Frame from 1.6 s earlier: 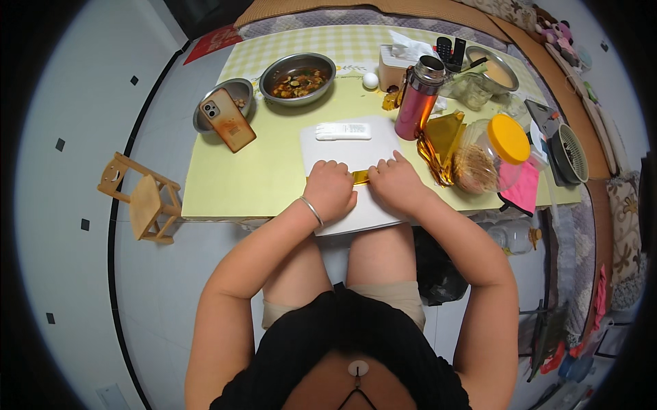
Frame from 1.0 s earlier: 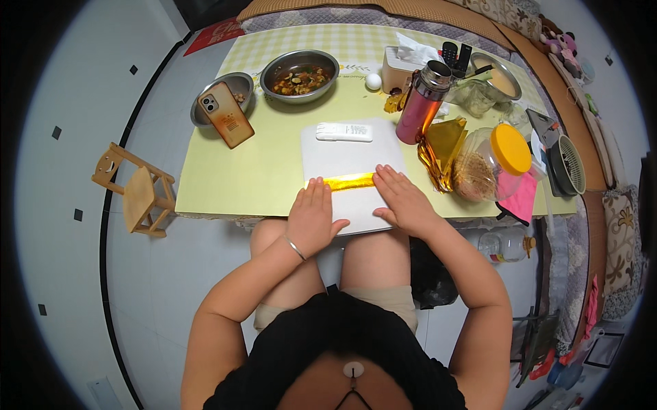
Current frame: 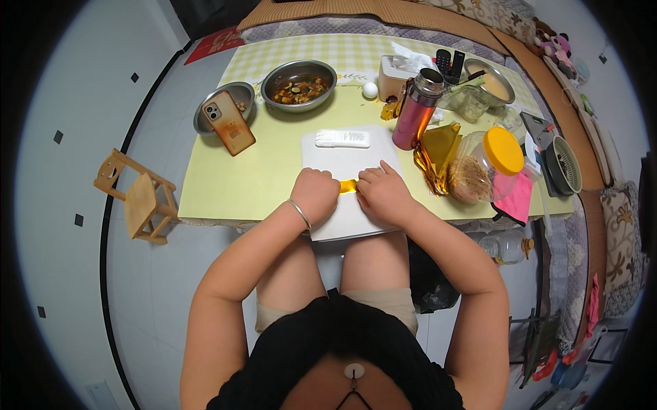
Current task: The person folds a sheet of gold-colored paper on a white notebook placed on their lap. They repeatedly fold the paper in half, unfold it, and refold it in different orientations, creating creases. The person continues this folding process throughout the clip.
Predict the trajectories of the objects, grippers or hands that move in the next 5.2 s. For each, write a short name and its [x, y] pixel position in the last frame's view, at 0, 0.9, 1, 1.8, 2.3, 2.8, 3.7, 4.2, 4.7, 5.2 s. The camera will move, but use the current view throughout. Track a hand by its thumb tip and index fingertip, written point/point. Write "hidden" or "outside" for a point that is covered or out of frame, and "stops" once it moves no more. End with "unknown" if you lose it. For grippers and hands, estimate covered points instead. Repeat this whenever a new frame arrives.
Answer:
gold foil paper sheet with white back: [349, 202] [347, 202] [348, 202] [335, 198] [351, 204] [345, 196] [349, 208] [347, 208] [353, 197] [350, 197]
left hand: [331, 194]/[324, 194] [332, 194]/[329, 194] [323, 197]/[320, 197] [298, 201]/[309, 197] [341, 212]/[347, 191] [343, 251]/[341, 220] [319, 224]/[322, 216] [317, 208]/[313, 205] [342, 202]/[337, 187] [362, 243]/[356, 200]
right hand: [362, 193]/[363, 189] [360, 190]/[360, 184] [371, 187]/[370, 181] [377, 215]/[373, 157] [373, 240]/[363, 216] [364, 239]/[359, 221] [386, 229]/[385, 223] [378, 204]/[383, 202] [381, 197]/[390, 201] [387, 192]/[396, 199]

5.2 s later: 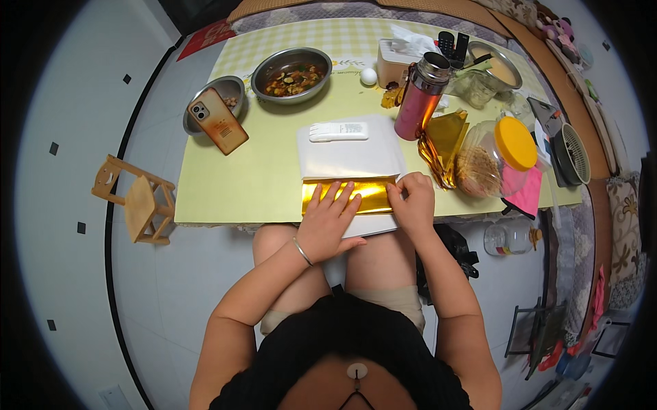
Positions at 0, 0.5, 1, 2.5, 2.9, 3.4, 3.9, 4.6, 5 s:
gold foil paper sheet with white back: [351, 194] [347, 194] [352, 199] [346, 172] [346, 172] [352, 194] [350, 198] stops
left hand: [365, 242]/[358, 196] [363, 243]/[365, 199] [335, 250]/[327, 197] [356, 190]/[347, 194] [354, 194]/[344, 197] [319, 225]/[327, 207] [319, 224]/[327, 214] [334, 221]/[332, 214] [329, 202]/[324, 180]
right hand: [391, 187]/[400, 194] [370, 208]/[379, 179] [389, 225]/[382, 201] [354, 235]/[365, 193] [351, 236]/[362, 194] [372, 235]/[366, 208] [372, 216]/[375, 208] [360, 220]/[364, 214] [351, 216]/[361, 219]

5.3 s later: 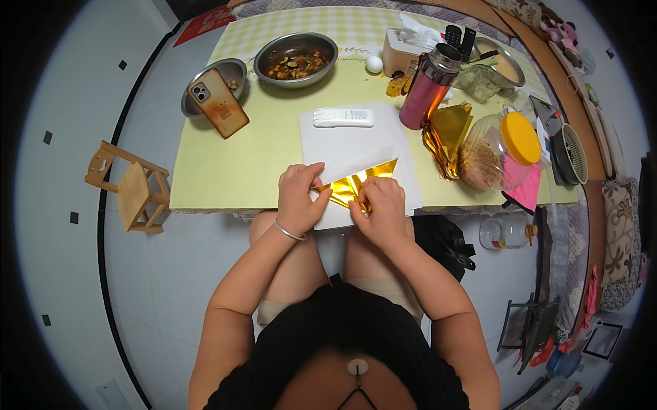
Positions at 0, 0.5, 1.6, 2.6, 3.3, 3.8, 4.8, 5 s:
gold foil paper sheet with white back: [350, 186] [351, 182] [361, 190] [360, 189] [352, 169] [349, 174] [385, 202] [396, 165]
left hand: [327, 191]/[324, 168] [325, 204]/[333, 183] [334, 214]/[337, 185] [352, 211]/[333, 186] [310, 181]/[308, 176] [301, 184]/[301, 175] [338, 203]/[336, 202] [353, 187]/[350, 186]
right hand: [354, 204]/[359, 197] [352, 205]/[348, 183] [381, 199]/[377, 164] [369, 210]/[385, 162] [391, 183]/[394, 174] [394, 187]/[390, 180] [413, 212]/[410, 217] [451, 197]/[438, 187]

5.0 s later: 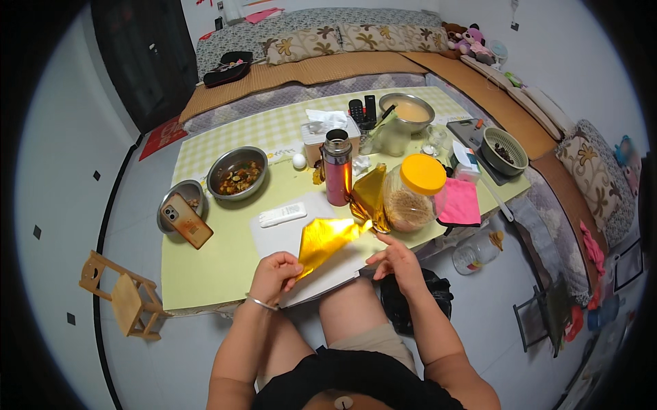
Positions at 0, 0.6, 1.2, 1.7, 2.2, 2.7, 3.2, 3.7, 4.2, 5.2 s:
gold foil paper sheet with white back: [326, 240] [368, 192] stops
gold foil paper sheet with white back: [293, 236] [293, 236] [300, 247] [297, 248] [297, 243] [296, 242] [297, 243] [299, 247] [294, 240] [296, 241]
left hand: [301, 268]/[299, 268] [364, 209]/[364, 212] [308, 300]/[298, 281] [294, 300]/[292, 293] [287, 287]/[287, 284] [285, 282]/[285, 282] [287, 281]/[285, 282] [275, 271]/[271, 271] [269, 258]/[263, 267] [276, 256]/[275, 244]
right hand: [384, 248]/[374, 244] [387, 261]/[379, 258] [343, 283]/[337, 266] [347, 275]/[341, 268] [341, 266]/[338, 261] [343, 264]/[338, 257] [342, 259]/[341, 255] [337, 258]/[334, 244] [329, 234]/[341, 237] [330, 235]/[337, 224]

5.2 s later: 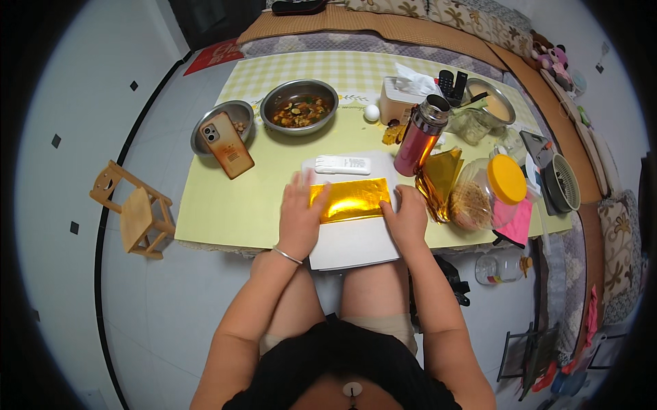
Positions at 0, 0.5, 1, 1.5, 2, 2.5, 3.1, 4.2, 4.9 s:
gold foil paper sheet with white back: [350, 200] [345, 201] [344, 200] [344, 200] [346, 206] [349, 218] [352, 216] [356, 223] [343, 229]
left hand: [321, 210]/[325, 196] [321, 254]/[315, 212] [308, 198]/[300, 188] [303, 190]/[300, 185] [307, 201]/[309, 205] [311, 217]/[303, 221] [325, 227]/[341, 213] [337, 219]/[334, 217] [309, 232]/[326, 231]
right hand: [385, 203]/[396, 194] [375, 242]/[387, 204] [378, 196]/[385, 177] [378, 197]/[385, 178] [385, 188]/[384, 195] [384, 205]/[389, 213] [354, 229]/[353, 202] [374, 213]/[375, 209] [382, 230]/[383, 186]

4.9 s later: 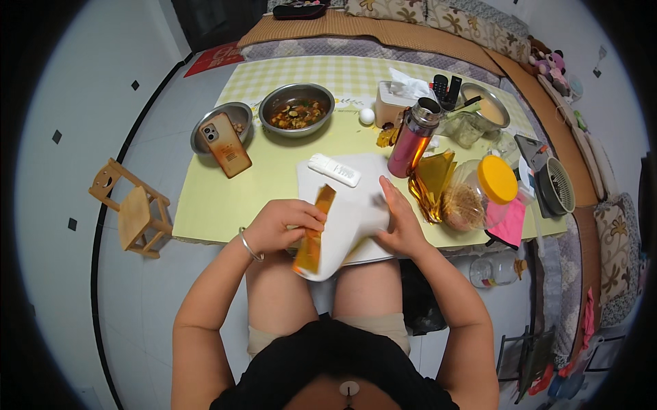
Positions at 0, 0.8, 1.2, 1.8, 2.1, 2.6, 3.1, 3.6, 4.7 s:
gold foil paper sheet with white back: [337, 228] [338, 228] [338, 224] [338, 218] [337, 217] [337, 221] [335, 216] stops
left hand: [303, 229]/[320, 228] [320, 256]/[317, 248] [307, 226]/[303, 222] [348, 263]/[340, 222] [348, 262]/[341, 221] [335, 274]/[315, 221] [329, 246]/[324, 228] [357, 235]/[352, 233] [324, 236]/[327, 227]
right hand: [376, 230]/[376, 186] [364, 250]/[361, 243] [361, 213]/[370, 214] [365, 209]/[374, 211] [366, 208]/[374, 206] [356, 258]/[362, 220] [370, 232]/[366, 217] [373, 228]/[377, 224] [350, 258]/[344, 227]

